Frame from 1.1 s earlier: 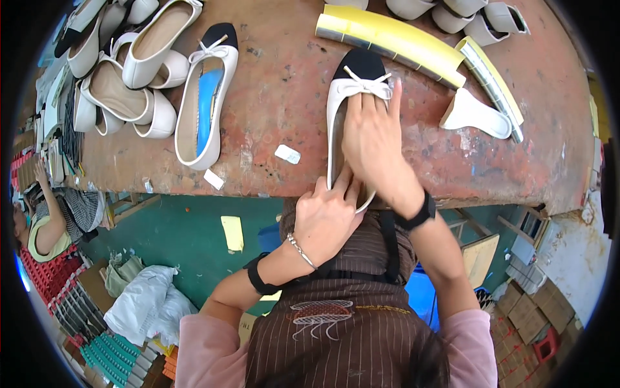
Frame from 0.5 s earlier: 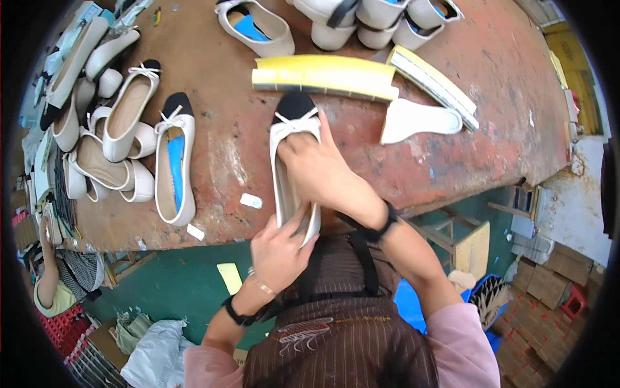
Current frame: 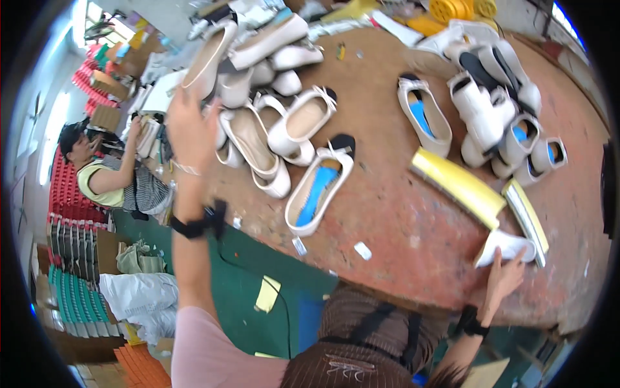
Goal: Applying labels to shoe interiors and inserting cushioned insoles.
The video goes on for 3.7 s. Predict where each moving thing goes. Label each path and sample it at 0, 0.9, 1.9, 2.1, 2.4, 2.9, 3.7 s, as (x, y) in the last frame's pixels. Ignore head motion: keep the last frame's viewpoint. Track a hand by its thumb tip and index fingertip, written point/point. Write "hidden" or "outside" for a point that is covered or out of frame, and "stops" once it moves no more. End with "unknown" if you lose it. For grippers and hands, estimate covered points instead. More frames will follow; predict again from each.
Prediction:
white ballet flat with black toe and bow: (206, 62) (208, 76) stops
white ballet flat with black toe and bow: (319, 186) (388, 250) (386, 255) (385, 255) (387, 255) (413, 253) (414, 250)
beige cushioned insole: (504, 248) (506, 302) (397, 258) (396, 256) (391, 258) (419, 253) (408, 261)
left hand: (220, 106)/(206, 85) (350, 266)/(351, 259) (363, 285)/(325, 232) (358, 281)/(342, 231) (343, 257)/(340, 247) (394, 309)/(400, 284) (394, 310)/(394, 295)
right hand: (501, 252)/(524, 248) (524, 279)/(526, 256) (357, 275)/(351, 258) (350, 280)/(339, 260) (373, 272)/(364, 258) (441, 242)/(448, 227) (415, 251)/(426, 228)

